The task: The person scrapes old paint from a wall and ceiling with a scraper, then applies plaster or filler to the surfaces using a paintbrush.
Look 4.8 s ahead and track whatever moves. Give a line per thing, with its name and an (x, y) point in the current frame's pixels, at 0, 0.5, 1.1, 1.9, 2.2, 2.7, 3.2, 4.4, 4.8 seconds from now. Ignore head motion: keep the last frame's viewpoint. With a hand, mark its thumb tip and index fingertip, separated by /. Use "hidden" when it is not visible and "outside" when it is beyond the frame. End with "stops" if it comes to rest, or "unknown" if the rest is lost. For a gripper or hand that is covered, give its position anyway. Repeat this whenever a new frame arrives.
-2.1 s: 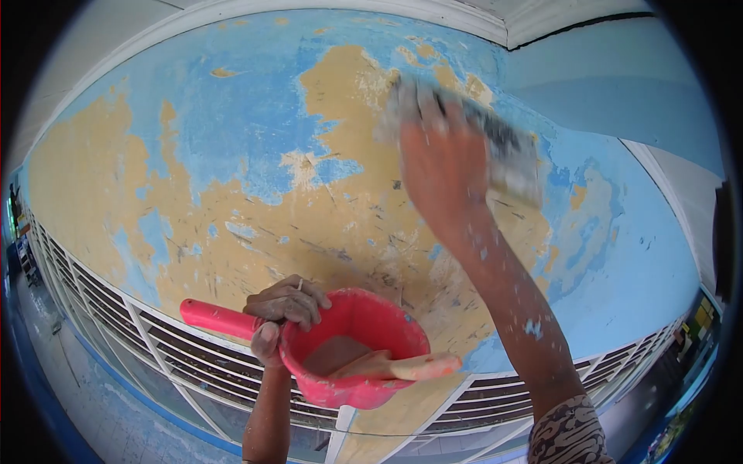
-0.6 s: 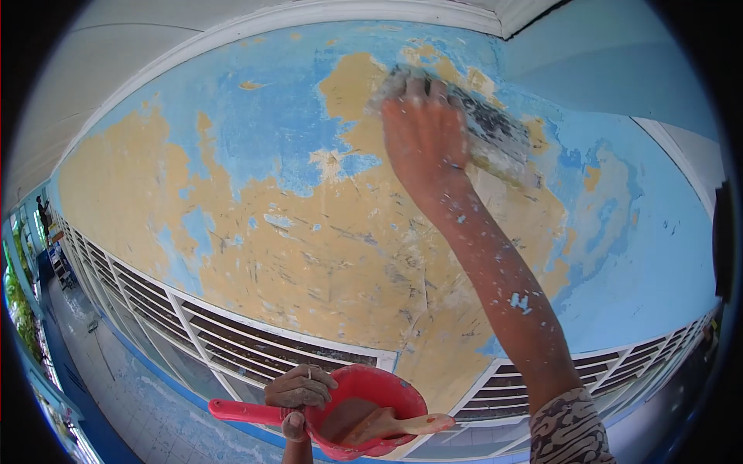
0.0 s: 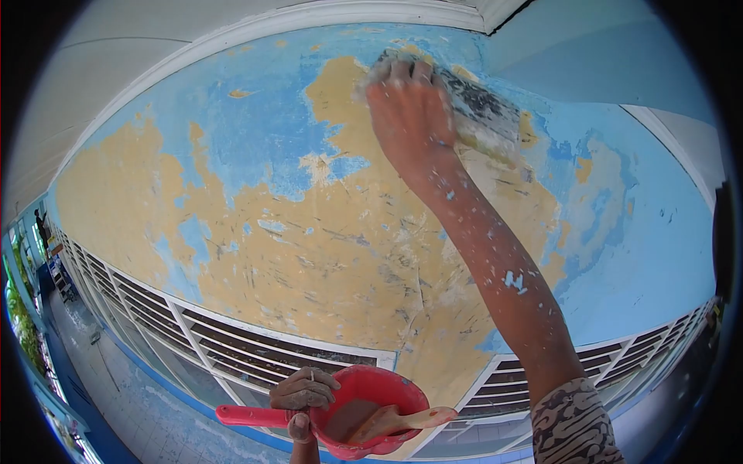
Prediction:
wide metal scraper: (467, 110) (482, 137) (507, 325) (494, 463) outside outside outside (533, 379) (540, 349)
red plastic water dipper: (366, 411) (376, 412) (365, 416) (505, 310) (506, 303) (494, 306) (480, 309) (490, 304) (481, 305)
wooden paintbrush: (398, 422) (408, 421) (400, 417) (534, 309) (533, 307) (520, 314) (508, 317) (510, 322) (498, 326)
left hand: (306, 420)/(330, 404) (318, 423)/(338, 406) (296, 429)/(321, 412) (468, 314)/(456, 303) (471, 308)/(462, 296) (468, 314)/(450, 291) (448, 297)/(452, 286) (466, 307)/(454, 281) (467, 308)/(459, 287)
right hand: (391, 97)/(398, 82) (413, 125)/(414, 106) (474, 333)/(469, 306) (504, 461)/(501, 455) outside outside outside/(470, 462) (545, 375)/(546, 365) (551, 343)/(557, 337)

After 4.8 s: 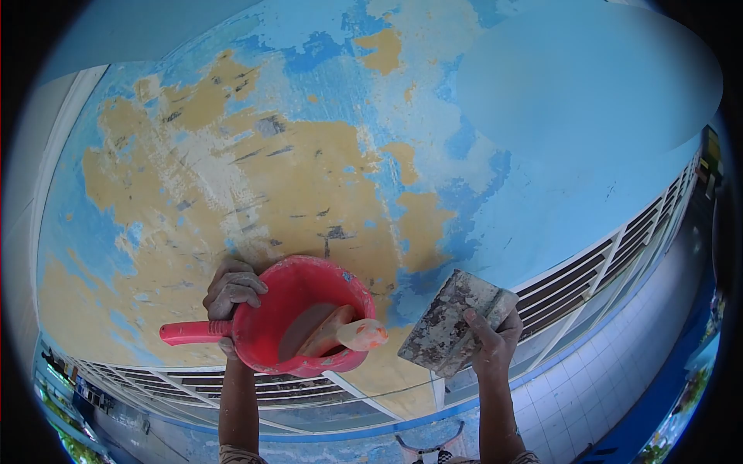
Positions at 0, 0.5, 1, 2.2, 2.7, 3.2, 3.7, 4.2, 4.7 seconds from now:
wide metal scraper: (456, 322) (430, 322) (410, 340) (415, 331) (413, 327) (411, 331) (405, 333) (404, 343) (402, 342)
red plastic water dipper: (302, 317) (301, 316) (301, 321) (299, 331) (296, 333) (286, 330) (310, 390) (326, 412) (330, 413)
wooden paintbrush: (340, 333) (334, 339) (323, 353) (298, 372) (290, 380) (312, 356) (344, 404) (351, 429) (349, 425)
left hand: (252, 343)/(277, 299) (254, 340)/(276, 302) (273, 332)/(292, 305) (290, 317)/(308, 302) (290, 336)/(309, 323) (270, 368)/(294, 349) (255, 396)/(283, 378) (258, 414)/(273, 404) (276, 397)/(281, 389)
right hand: (470, 312)/(481, 297) (443, 313)/(455, 305) (429, 330)/(450, 324) (437, 328)/(455, 321) (435, 322)/(453, 315) (435, 323)/(453, 315) (432, 319)/(449, 311) (433, 331)/(445, 322) (434, 331)/(446, 324)

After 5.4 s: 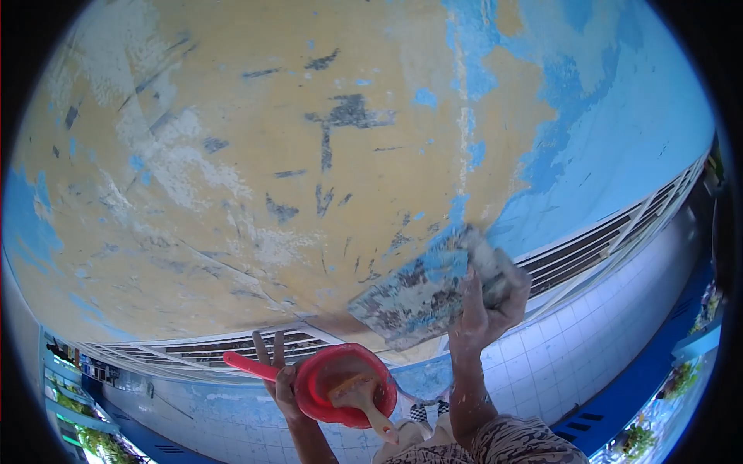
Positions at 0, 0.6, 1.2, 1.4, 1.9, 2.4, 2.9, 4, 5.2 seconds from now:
wide metal scraper: (423, 290) (423, 306) (422, 300) (421, 283) (426, 293) (446, 290) (441, 275) (465, 186) outside
red plastic water dipper: (344, 385) (344, 401) (342, 402) (342, 403) (337, 410) (338, 410) (312, 424) (255, 416) (223, 361)
wooden paintbrush: (362, 401) (358, 411) (355, 412) (354, 412) (350, 418) (350, 418) (326, 434) (285, 431) (256, 373)
left hand: (284, 372)/(261, 341) (289, 373)/(270, 346) (277, 383)/(259, 356) (276, 385)/(259, 358) (264, 392)/(248, 365) (266, 398)/(252, 371) (247, 401)/(233, 370) (184, 409)/(188, 380) (146, 371)/(146, 348)
right hand: (467, 274)/(495, 259) (471, 296)/(490, 286) (470, 294)/(490, 280) (471, 273)/(497, 257) (479, 277)/(503, 262) (484, 273)/(509, 259) (491, 250)/(517, 234) (549, 111)/(578, 93) unknown

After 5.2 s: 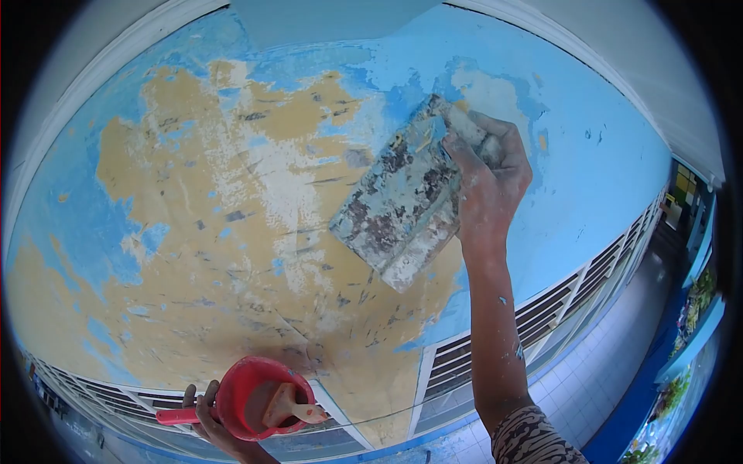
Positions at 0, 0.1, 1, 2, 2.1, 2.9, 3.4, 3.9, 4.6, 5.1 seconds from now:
wide metal scraper: (404, 195) (391, 172) (458, 144) (447, 125) (450, 125) (446, 110) (452, 119) (456, 119) (464, 122) (461, 101)
red plastic water dipper: (264, 399) (261, 401) (297, 399) (293, 372) (293, 373) (290, 372) (290, 372) (306, 340) (338, 310) (340, 312)
wooden paintbrush: (290, 408) (287, 412) (325, 413) (322, 390) (321, 390) (320, 391) (319, 391) (343, 368) (391, 330) (395, 329)
left hand: (194, 401)/(189, 385) (192, 402)/(186, 386) (218, 391)/(208, 374) (210, 359)/(206, 348) (209, 360)/(205, 347) (211, 357)/(208, 346) (212, 355)/(210, 345) (212, 301)/(226, 308) (230, 238)/(252, 249) (233, 240)/(257, 252)
right hand: (455, 124)/(468, 110) (451, 109)/(464, 95) (420, 165)/(388, 135) (420, 147)/(391, 113) (413, 144)/(393, 115) (413, 136)/(371, 98) (411, 137)/(378, 101) (412, 140)/(388, 99) (418, 145)/(398, 103) (408, 113)/(390, 70)

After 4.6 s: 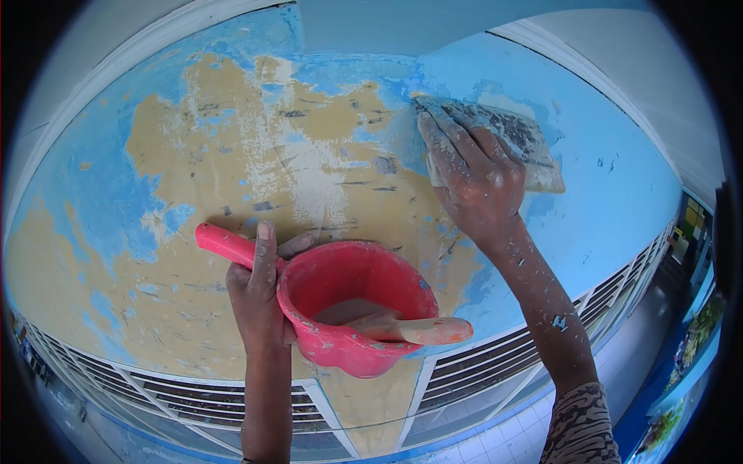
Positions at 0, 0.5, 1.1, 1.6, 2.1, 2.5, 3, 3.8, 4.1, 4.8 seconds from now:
wide metal scraper: (488, 143) (487, 123) (489, 135) (488, 142) (473, 152) (460, 149) (455, 156) (466, 127) (461, 125) (479, 135)
red plastic water dipper: (355, 306) (357, 308) (358, 311) (354, 312) (352, 312) (353, 313) (339, 301) (332, 296) stops
wooden paintbrush: (404, 329) (407, 329) (410, 325) (404, 326) (403, 329) (402, 327) (398, 313) (389, 295) stops
left hand: (260, 226)/(277, 239) (262, 228)/(282, 243) (261, 224)/(277, 246) (254, 235)/(272, 258) (249, 234)/(268, 256) (251, 231)/(271, 253) (228, 224)/(251, 251) (225, 211)/(249, 245) (224, 211)/(249, 244) (222, 216)/(244, 249)
right hand: (444, 160)/(430, 119) (438, 129)/(427, 88) (440, 141)/(429, 102) (439, 159)/(428, 121) (429, 166)/(404, 123) (405, 164)/(383, 117) (400, 153)/(395, 113) (403, 124)/(399, 85) (395, 123)/(390, 81) (415, 148)/(408, 105)

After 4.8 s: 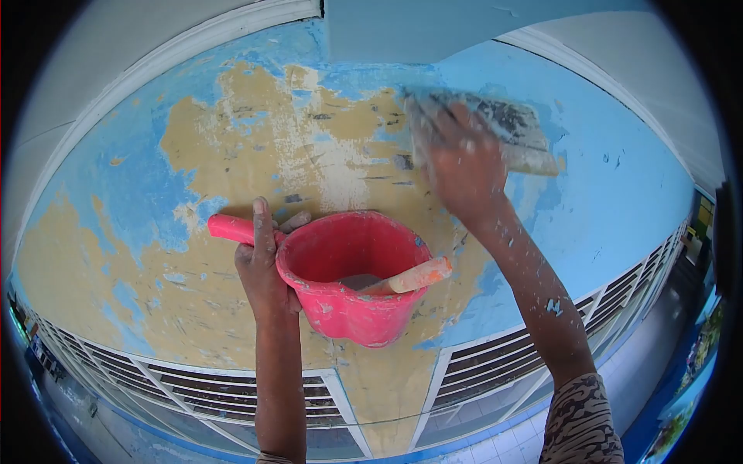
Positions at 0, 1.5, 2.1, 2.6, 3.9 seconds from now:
wide metal scraper: (483, 132) (475, 419) (445, 427) (458, 406) (410, 427)
red plastic water dipper: (353, 277) (349, 394) (387, 443) (403, 454) outside
wooden paintbrush: (404, 281) (371, 411) (398, 452) (406, 463) outside
left hand: (257, 204)/(276, 235) (269, 360)/(284, 374) (328, 423)/(346, 431) (357, 424)/(373, 431) (379, 428)/(379, 434)
right hand: (428, 146)/(420, 108) (498, 397)/(490, 397) (456, 433)/(454, 419) (485, 410)/(482, 401) (397, 402)/(400, 403)

